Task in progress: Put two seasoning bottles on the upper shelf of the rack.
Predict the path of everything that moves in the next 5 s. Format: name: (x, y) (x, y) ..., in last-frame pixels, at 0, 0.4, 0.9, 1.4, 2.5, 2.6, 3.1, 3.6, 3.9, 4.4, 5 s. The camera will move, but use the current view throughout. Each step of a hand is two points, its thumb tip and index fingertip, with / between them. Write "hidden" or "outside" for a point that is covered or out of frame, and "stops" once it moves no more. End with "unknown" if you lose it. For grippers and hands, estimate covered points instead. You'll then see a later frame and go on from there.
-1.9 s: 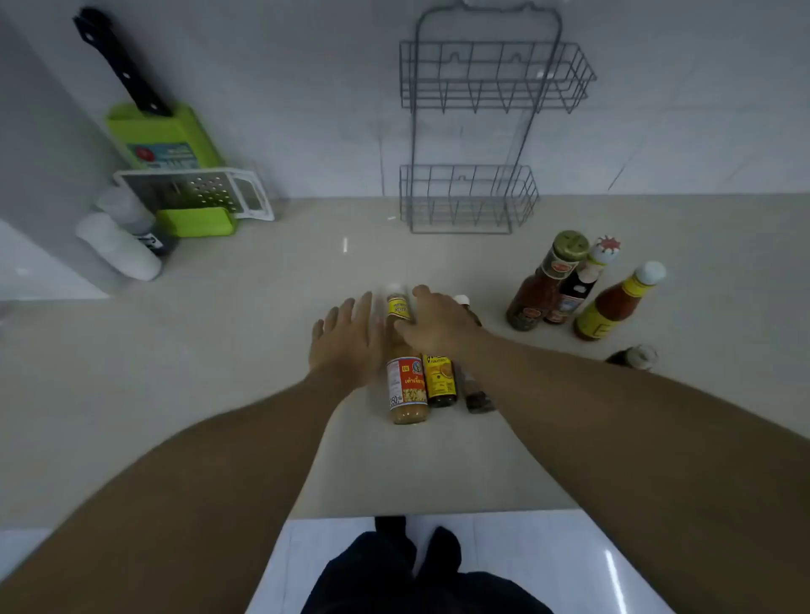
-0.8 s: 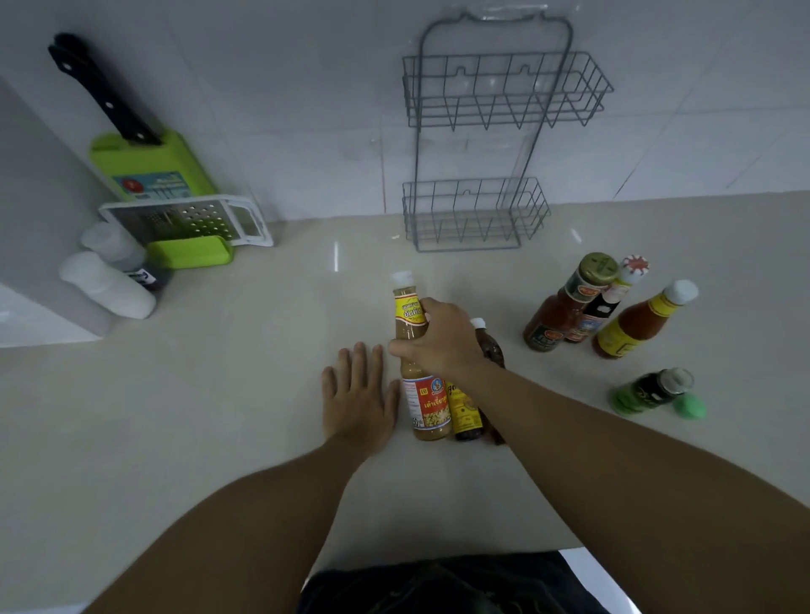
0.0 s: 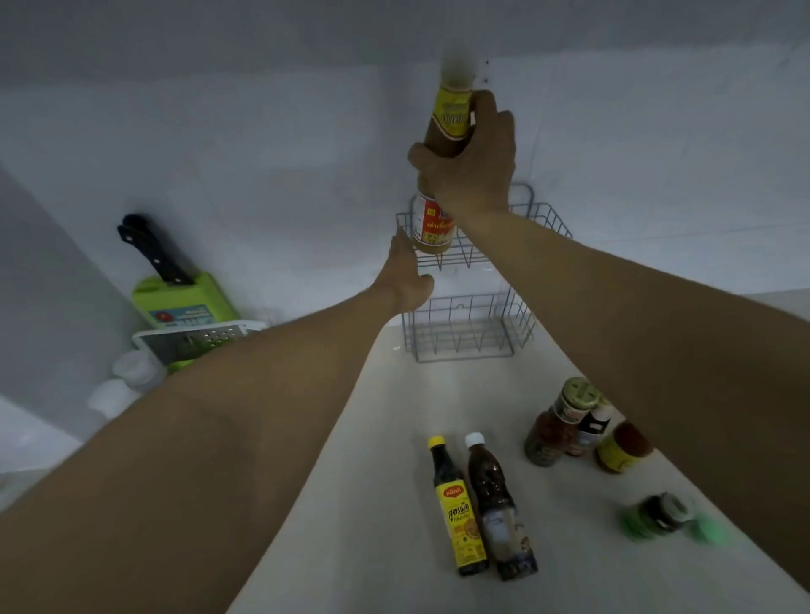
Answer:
tall tan sauce bottle with red label: (443, 162) (420, 169) (420, 191) stops
dark Maggi bottle with yellow cap: (457, 509) (457, 509) (457, 509) (457, 509) (457, 504) (457, 505) (450, 472) (470, 236) (470, 171) (457, 210) (458, 209)
left hand: (425, 286)/(404, 231) (421, 288)/(399, 232) (424, 287)/(403, 233) (423, 284)/(406, 230) (413, 473)/(396, 437) (413, 475)/(396, 438) (413, 475)/(396, 437) (412, 320)/(391, 283) (432, 256)/(417, 224) (428, 257)/(416, 221) (424, 269)/(405, 226)
right hand: (417, 149)/(453, 117) (394, 163)/(422, 131) (385, 204)/(418, 186) (401, 238)/(422, 211) (434, 489)/(453, 486) (433, 492)/(449, 481) (424, 467)/(443, 442) (443, 237)/(473, 204) (440, 176)/(470, 147) (437, 239)/(456, 201) (451, 250)/(472, 222)

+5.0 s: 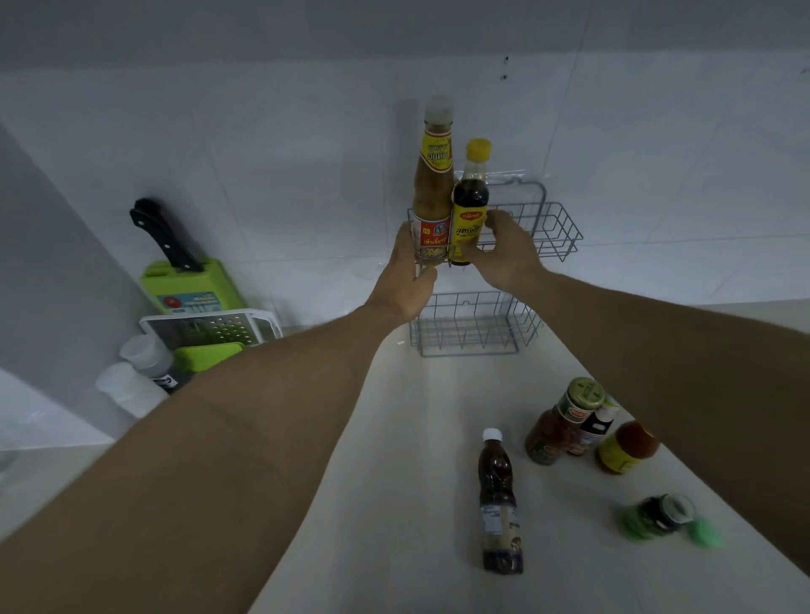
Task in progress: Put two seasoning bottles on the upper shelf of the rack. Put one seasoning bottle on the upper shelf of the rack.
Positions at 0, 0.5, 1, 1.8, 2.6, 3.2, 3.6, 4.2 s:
brown plastic sauce bottle with white cap: (499, 504) (499, 504) (498, 504) (481, 481) (561, 161) (508, 192) (504, 197) (503, 204)
left hand: (434, 264)/(416, 221) (441, 389)/(424, 348) (455, 475)/(442, 436) (455, 477)/(443, 437) (434, 280)/(403, 233) (440, 278)/(419, 225) (442, 279)/(418, 226) (440, 290)/(413, 231)
right hand: (461, 246)/(483, 219) (468, 357)/(489, 332) (477, 476)/(514, 444) (457, 469)/(484, 458) (524, 162)/(571, 133) (487, 205)/(499, 192) (486, 225)/(489, 204) (484, 229)/(491, 217)

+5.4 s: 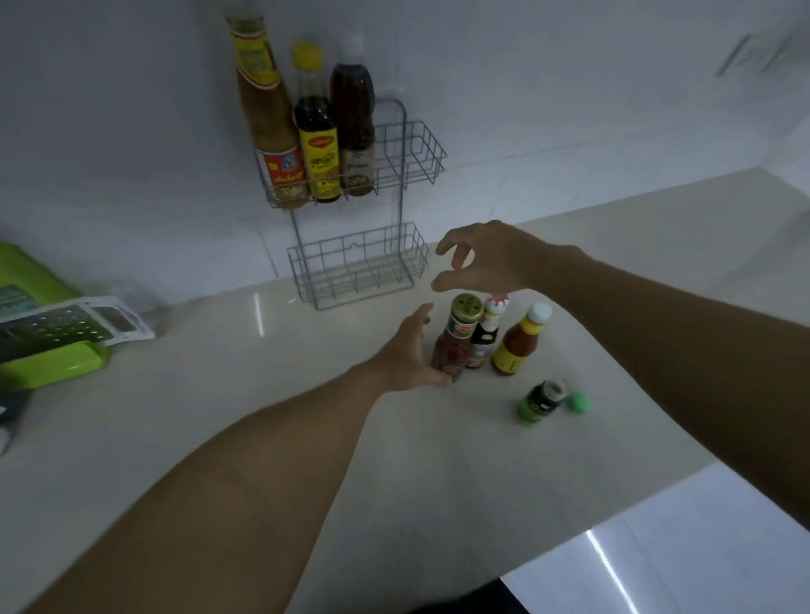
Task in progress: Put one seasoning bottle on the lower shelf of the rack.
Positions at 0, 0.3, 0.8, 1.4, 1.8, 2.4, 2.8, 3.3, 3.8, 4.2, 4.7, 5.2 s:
red chili sauce bottle with gold cap: (454, 341) (452, 332) (424, 339) (363, 334) (368, 341) (347, 330) (323, 274) (299, 239) (302, 250) stops
left hand: (454, 378)/(430, 305) (459, 356)/(454, 328) (447, 344)/(443, 332) (383, 324)/(380, 325) (389, 330)/(385, 331) (369, 321)/(343, 309) (345, 321)/(317, 297) (314, 313)/(280, 284) (317, 311)/(289, 277) (311, 309)/(291, 273) (318, 303)/(296, 264) (444, 336)/(424, 293)
right hand: (428, 281)/(437, 252) (444, 324)/(444, 296) (416, 290)/(426, 292) (333, 251)/(374, 259) (337, 252)/(378, 253) (327, 314)/(327, 302) (302, 265)/(309, 249) (292, 247)/(292, 233) (287, 241)/(301, 229) (284, 246)/(295, 234) (329, 217)/(339, 201) (453, 253)/(455, 237)

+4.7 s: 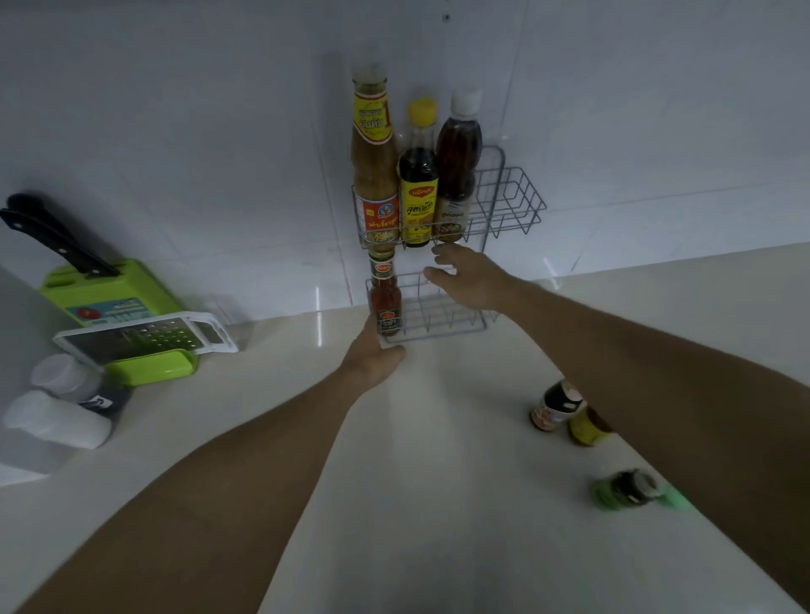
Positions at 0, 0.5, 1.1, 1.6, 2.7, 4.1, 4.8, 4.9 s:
small dark sauce bottle with red-and-white cap: (562, 404) (562, 404) (557, 390) (481, 358) (463, 344) (417, 289) stops
left hand: (400, 350)/(383, 306) (529, 407)/(509, 353) (569, 406)/(567, 377) (501, 364)/(488, 362) (484, 357)/(451, 333) (410, 350)/(390, 308) (554, 412)/(540, 370) (590, 436)/(571, 377)
right hand: (424, 269)/(434, 250) (554, 325)/(555, 304) (563, 366)/(555, 347) (471, 292)/(486, 290) (451, 342)/(449, 337) (406, 297)/(415, 277) (555, 312)/(552, 298) (577, 335)/(575, 319)

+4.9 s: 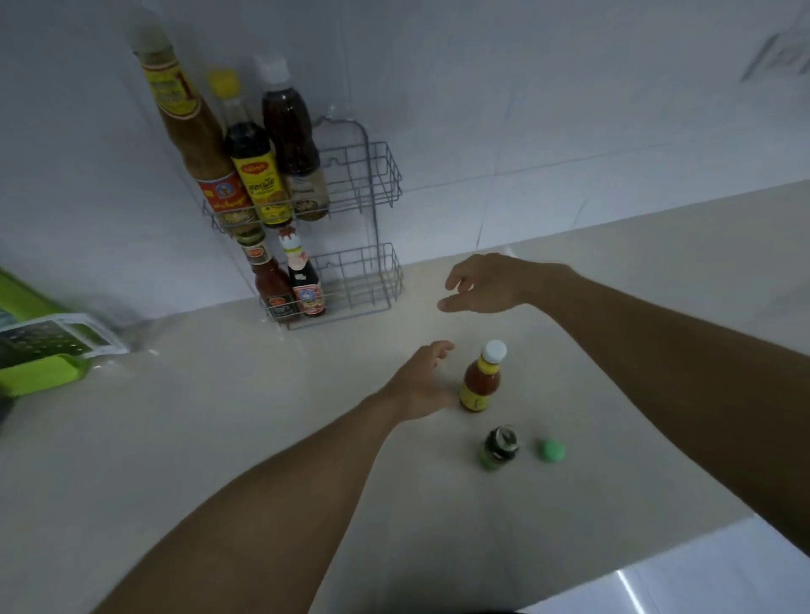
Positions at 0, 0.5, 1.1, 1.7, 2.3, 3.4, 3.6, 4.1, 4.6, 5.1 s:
orange sauce bottle with yellow label and white cap: (482, 377) (485, 372) (384, 337) (365, 338) (367, 350) (364, 358) (365, 367) (349, 343) (340, 261) (331, 268)
left hand: (464, 400)/(453, 345) (498, 392)/(489, 364) (412, 344)/(394, 342) (388, 348)/(384, 337) (392, 360)/(389, 348) (388, 367)/(383, 357) (385, 372)/(385, 360) (368, 353)/(372, 334) (317, 323)/(292, 305) (297, 314)/(275, 288)
right hand: (434, 302)/(445, 288) (471, 361)/(476, 355) (364, 271)/(400, 281) (344, 265)/(371, 285) (334, 289)/(378, 297) (338, 296)/(379, 303) (345, 294)/(375, 303) (330, 327)/(330, 328) (329, 258)/(342, 254) (319, 260)/(336, 259)

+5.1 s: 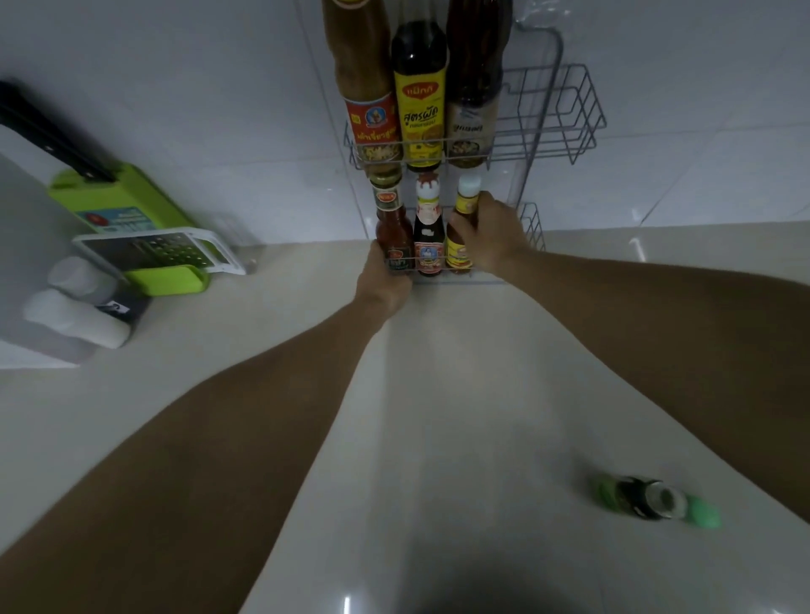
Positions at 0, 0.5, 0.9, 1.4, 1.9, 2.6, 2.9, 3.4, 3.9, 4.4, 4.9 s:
small dark bottle with green label: (639, 496) (639, 496) (639, 496) (636, 492) (625, 448) (511, 348) (507, 346) (513, 345) (508, 344) (502, 322) (507, 218)
green bottle cap: (704, 513) (704, 513) (704, 513) (704, 513) (662, 436) (532, 301) (525, 299) (529, 296) (527, 297) (508, 279) (511, 193)
left hand: (413, 273)/(393, 238) (421, 283)/(391, 245) (470, 345)/(460, 322) (639, 545)/(651, 458) (631, 481)/(642, 458) (530, 374)/(528, 349) (527, 371)/(523, 348) (536, 370)/(532, 347) (527, 366)/(532, 333) (521, 345)/(497, 309) (459, 271)/(393, 231)
right hand: (451, 215)/(468, 215) (442, 224)/(462, 219) (567, 272)/(575, 248) (704, 547)/(679, 463) (656, 461)/(650, 426) (526, 316)/(527, 294) (506, 314)/(539, 309) (505, 312)/(540, 306) (495, 321)/(537, 325) (490, 307)/(496, 296) (498, 215)/(507, 206)

